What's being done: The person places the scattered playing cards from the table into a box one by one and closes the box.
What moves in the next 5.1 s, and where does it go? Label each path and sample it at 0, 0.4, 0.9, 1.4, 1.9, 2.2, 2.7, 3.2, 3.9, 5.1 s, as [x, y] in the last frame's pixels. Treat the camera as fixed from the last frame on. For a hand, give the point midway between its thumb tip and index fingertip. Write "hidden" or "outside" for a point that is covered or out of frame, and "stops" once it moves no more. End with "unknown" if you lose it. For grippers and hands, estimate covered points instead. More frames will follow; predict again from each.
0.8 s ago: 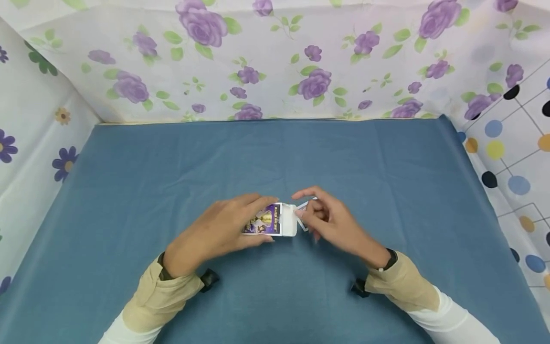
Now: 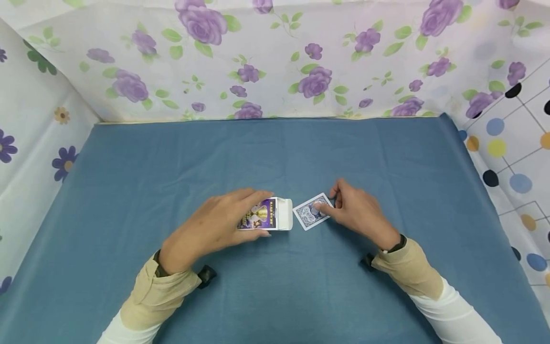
blue-backed playing card: [313, 211] [313, 213] [314, 219] [314, 213] [316, 203] [315, 197] [303, 210] [301, 213] [294, 218] [288, 221]
right hand: [320, 202] [319, 205] [318, 209] [310, 202] [319, 191] [324, 187] [311, 200] [309, 202] [298, 203] [292, 206]

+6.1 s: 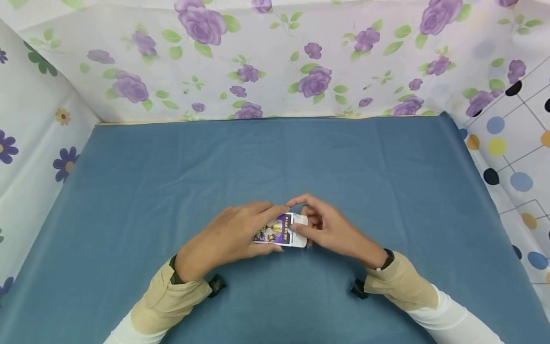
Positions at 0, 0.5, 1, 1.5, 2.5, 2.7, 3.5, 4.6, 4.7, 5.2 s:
purple and white card box: [272, 228] [272, 228] [264, 216] [267, 215] [267, 215] [269, 216] [273, 222] [278, 230] [278, 230] [258, 208]
left hand: [282, 228] [282, 228] [275, 214] [279, 214] [281, 213] [283, 214] [288, 221] [293, 230] [294, 232] [274, 205]
right hand: [285, 215] [285, 215] [287, 215] [286, 215] [288, 206] [288, 206] [284, 216] [286, 233] [288, 234] [292, 205]

